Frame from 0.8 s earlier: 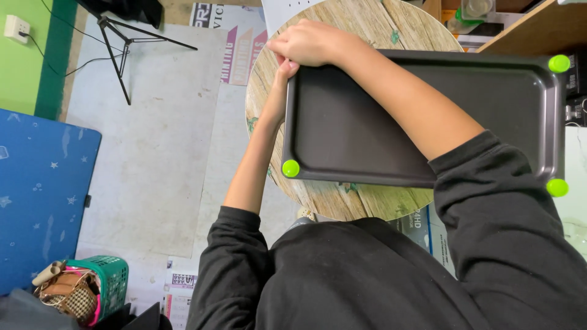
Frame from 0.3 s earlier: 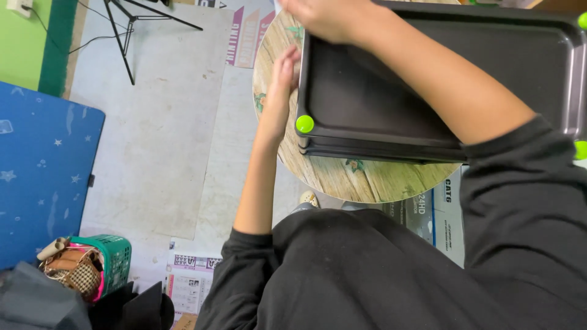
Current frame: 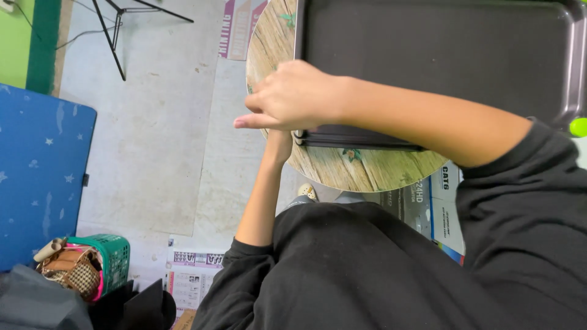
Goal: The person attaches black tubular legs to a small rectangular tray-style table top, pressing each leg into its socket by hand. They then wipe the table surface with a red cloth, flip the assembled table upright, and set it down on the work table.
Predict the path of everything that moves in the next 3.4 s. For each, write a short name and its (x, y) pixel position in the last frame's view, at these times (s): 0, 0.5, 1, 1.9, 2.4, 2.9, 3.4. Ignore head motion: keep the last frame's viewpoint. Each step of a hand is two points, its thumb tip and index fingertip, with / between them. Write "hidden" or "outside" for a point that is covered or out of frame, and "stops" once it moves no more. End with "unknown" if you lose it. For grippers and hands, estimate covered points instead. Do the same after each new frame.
black tiered tray table with green caps: (440, 66) (446, 74) (450, 72) (427, 61) (419, 81) stops
left hand: (289, 101)/(307, 98) (297, 114)/(293, 100) (297, 106)/(285, 86) (265, 64)/(282, 72) (332, 149)/(328, 143) (457, 214)/(464, 214) (543, 252)/(569, 235)
right hand: (240, 123)/(269, 109) (252, 132)/(285, 124) (252, 124)/(270, 110) (456, 100)/(462, 89) (449, 122)/(455, 110) (488, 237)/(504, 231) (564, 246)/outside

